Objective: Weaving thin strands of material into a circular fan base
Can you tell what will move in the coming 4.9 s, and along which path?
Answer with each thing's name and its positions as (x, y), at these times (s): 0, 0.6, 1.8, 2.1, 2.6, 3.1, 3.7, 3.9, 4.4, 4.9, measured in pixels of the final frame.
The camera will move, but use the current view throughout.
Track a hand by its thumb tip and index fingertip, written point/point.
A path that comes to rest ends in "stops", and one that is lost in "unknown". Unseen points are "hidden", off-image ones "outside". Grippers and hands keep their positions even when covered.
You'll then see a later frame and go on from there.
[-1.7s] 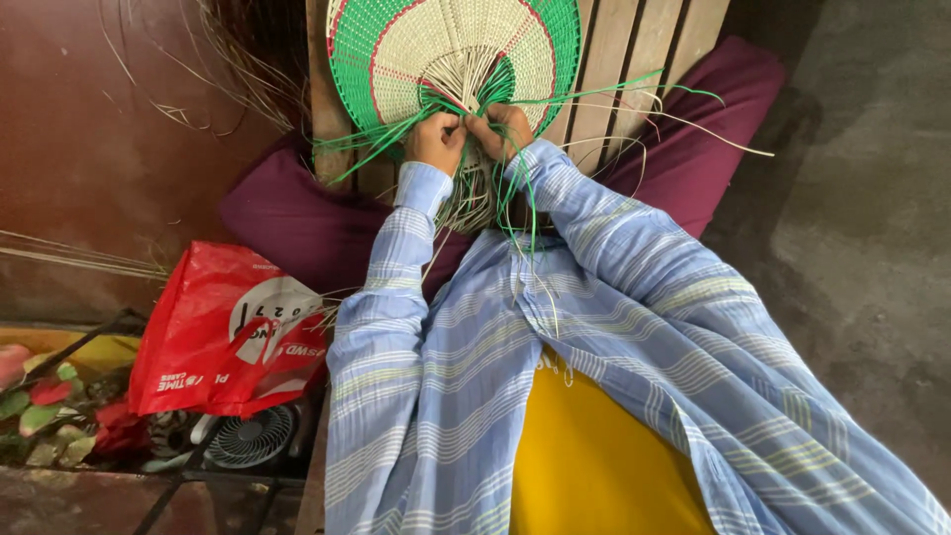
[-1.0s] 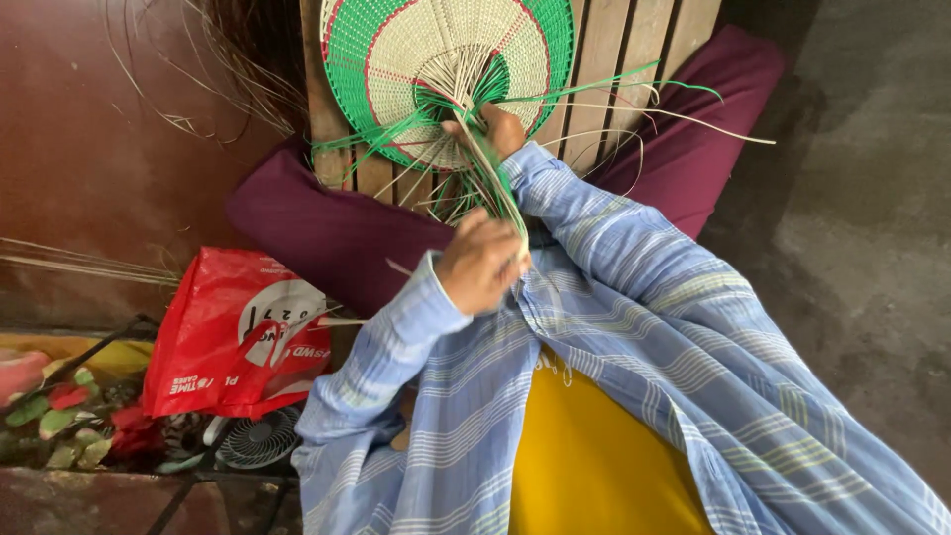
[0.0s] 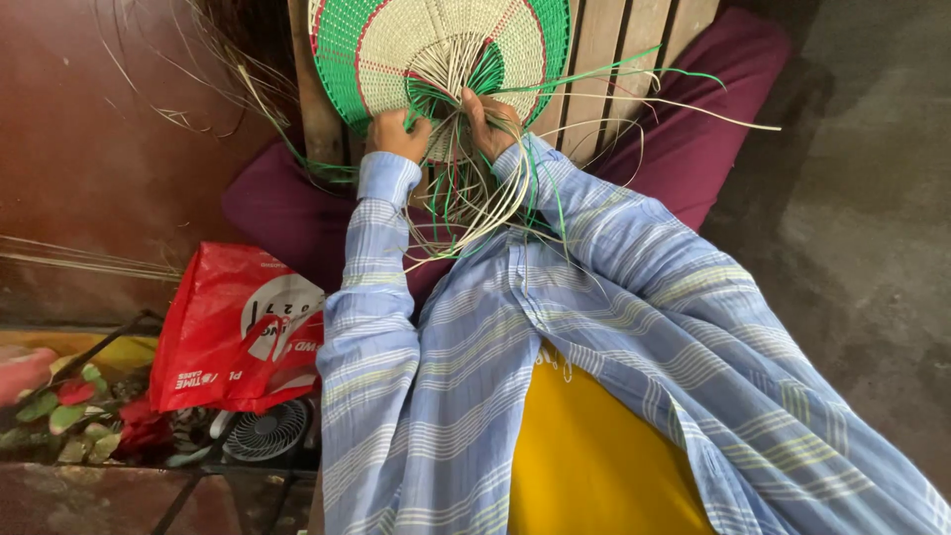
round green and cream woven fan: (440, 30) (438, 30) (473, 19) stops
left hand: (420, 121)/(403, 139) (418, 98)/(446, 108) (375, 62)/(356, 89) outside/(348, 5) (426, 96)/(417, 115) (429, 93)/(409, 105) (433, 98)/(408, 109) (429, 90)/(405, 114) (416, 80)/(388, 107) (421, 85)/(396, 109)

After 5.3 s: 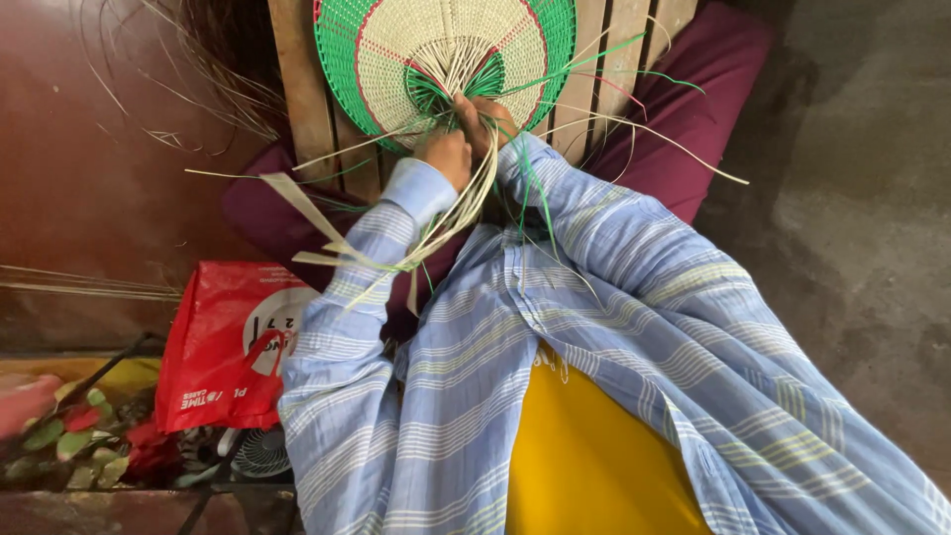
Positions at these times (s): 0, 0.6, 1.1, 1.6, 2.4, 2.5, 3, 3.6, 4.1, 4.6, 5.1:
round green and cream woven fan: (444, 30) (444, 34) (447, 28) (445, 33) (452, 26) (452, 25) (444, 27) (439, 28) (432, 32) (428, 32) (423, 34)
left hand: (468, 147)/(457, 151) (508, 164)/(502, 171) (404, 220)/(400, 238) (451, 169)/(413, 137) (466, 177)/(451, 185) (471, 183)/(456, 201) (460, 129)/(456, 134) (452, 129)/(451, 146) (450, 127)/(444, 144) (454, 135)/(448, 151) (441, 129)/(444, 156)
right hand: (455, 96)/(475, 127) (456, 139)/(459, 138) (460, 124)/(467, 134) (458, 120)/(462, 134) (467, 104)/(474, 125) (469, 104)/(472, 125) (460, 114)/(470, 128) (472, 133)/(478, 131) (472, 122)/(476, 136) (472, 123)/(479, 138) (461, 121)/(466, 138)

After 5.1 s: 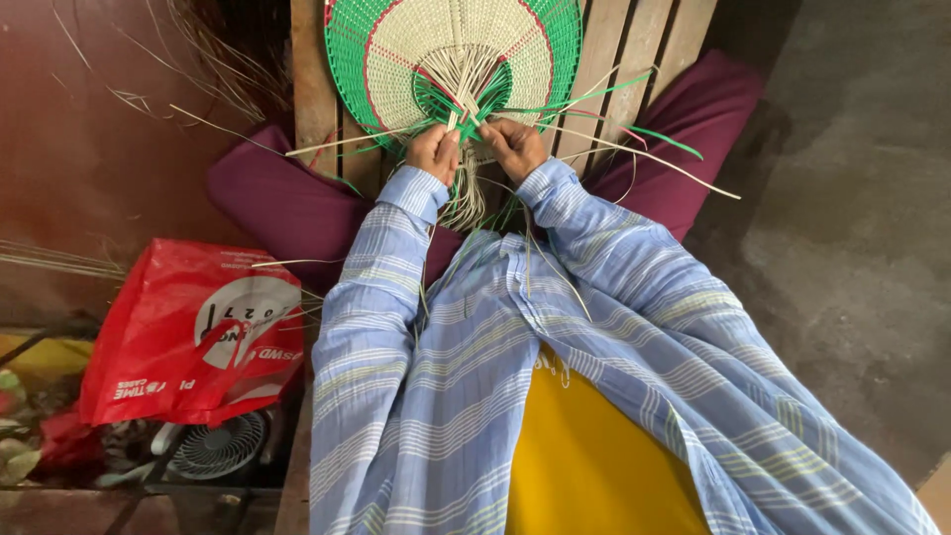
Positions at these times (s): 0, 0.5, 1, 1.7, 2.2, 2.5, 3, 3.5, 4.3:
left hand: (457, 131)/(455, 159) (472, 147)/(470, 156) (471, 134)/(470, 153) (471, 133)/(466, 151) (468, 124)/(460, 137) (465, 119)/(460, 134) (465, 130)/(456, 143) (471, 115)/(468, 139) (470, 119)/(466, 131)
right hand: (481, 126)/(483, 144) (477, 136)/(483, 147) (486, 135)/(487, 154) (480, 144)/(479, 132) (477, 130)/(480, 116) (475, 136)/(480, 130) (476, 128)/(477, 137) (477, 130)/(490, 109) (493, 121)/(506, 133)

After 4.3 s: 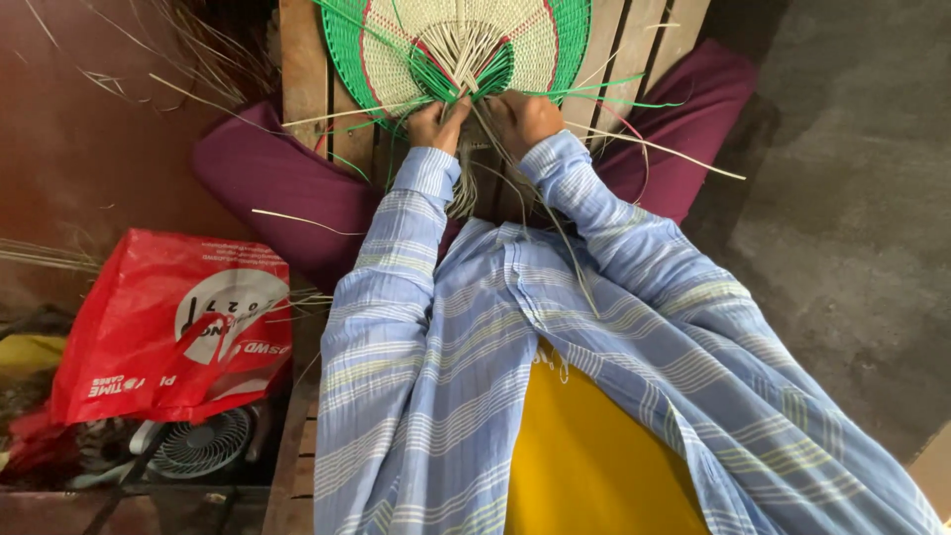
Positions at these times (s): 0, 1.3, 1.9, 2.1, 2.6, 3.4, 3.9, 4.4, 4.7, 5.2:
left hand: (466, 99)/(461, 113) (465, 92)/(469, 117) (469, 94)/(471, 111) (474, 97)/(463, 118) (476, 101)/(446, 130) (472, 118)/(473, 110) (461, 119)/(457, 107) (467, 112)/(455, 130) (463, 101)/(456, 122) (468, 112)/(461, 130)
right hand: (491, 101)/(503, 115) outside/(508, 33) (484, 110)/(496, 126) (486, 120)/(495, 134) (493, 134)/(502, 143) (462, 146)/(463, 138) (480, 127)/(471, 121) (515, 95)/(513, 96) (480, 100)/(502, 124) (484, 104)/(494, 130)

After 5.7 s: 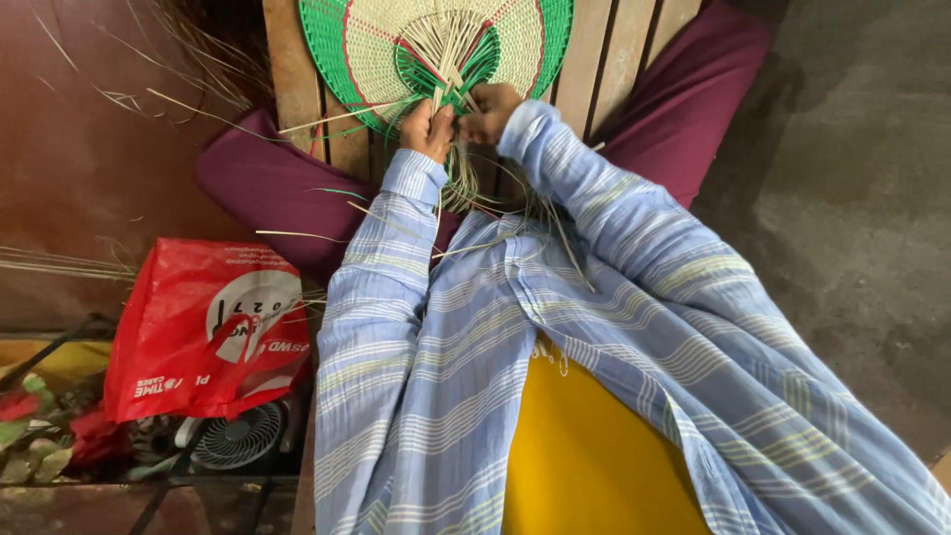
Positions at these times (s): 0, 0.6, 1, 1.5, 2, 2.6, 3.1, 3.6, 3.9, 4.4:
left hand: (449, 107)/(440, 127) (444, 121)/(450, 112) (435, 112)/(434, 112) (434, 173)/(434, 185) (289, 234)/(266, 215) (534, 151)/(527, 147) (411, 85)/(406, 119) (435, 117)/(421, 125) (434, 104)/(424, 127) (437, 112)/(424, 129)
right hand: (462, 121)/(468, 120) (460, 95)/(473, 112) (451, 111)/(472, 103) (448, 96)/(473, 102) (439, 94)/(469, 103) (451, 83)/(462, 80) (455, 76)/(450, 85) (447, 80)/(456, 71) (448, 82)/(456, 74) (444, 102)/(465, 103)

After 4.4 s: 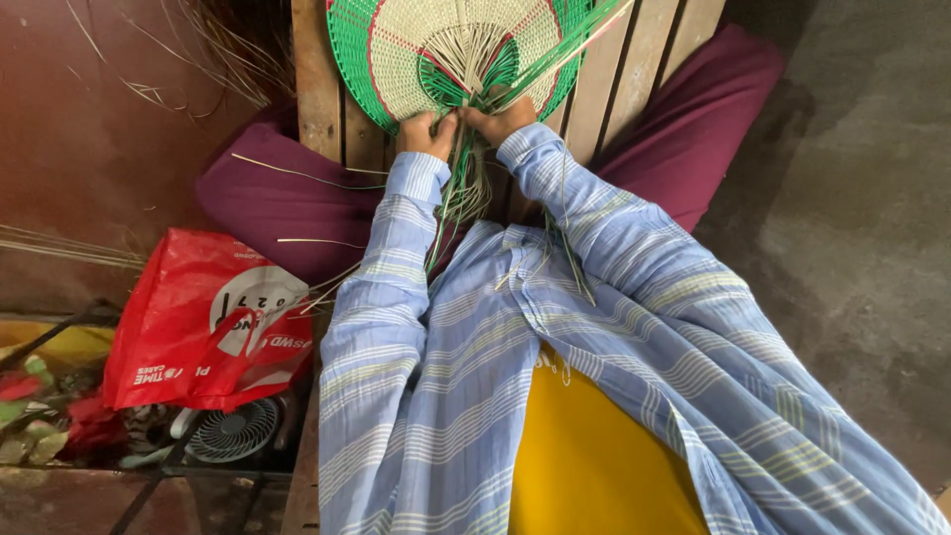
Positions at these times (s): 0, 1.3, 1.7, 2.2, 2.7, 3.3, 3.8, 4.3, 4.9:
round green and cream woven fan: (458, 16) (454, 15) (455, 12) (454, 6) (445, 4) (461, 5) (462, 6) outside outside
left hand: (453, 117)/(439, 133) (532, 194)/(531, 203) (557, 157)/(580, 136) (421, 147)/(427, 152) (466, 157)/(442, 131) (468, 127)/(453, 119) (452, 114)/(443, 106) (454, 92)/(438, 76) (445, 97)/(431, 99)
right hand: (461, 108)/(481, 110) (473, 123)/(475, 118) (480, 106)/(475, 106) (472, 120)/(466, 113) (473, 120)/(468, 118) (475, 116)/(474, 123) (469, 111)/(467, 115) (454, 82)/(456, 75) (463, 74)/(467, 87)

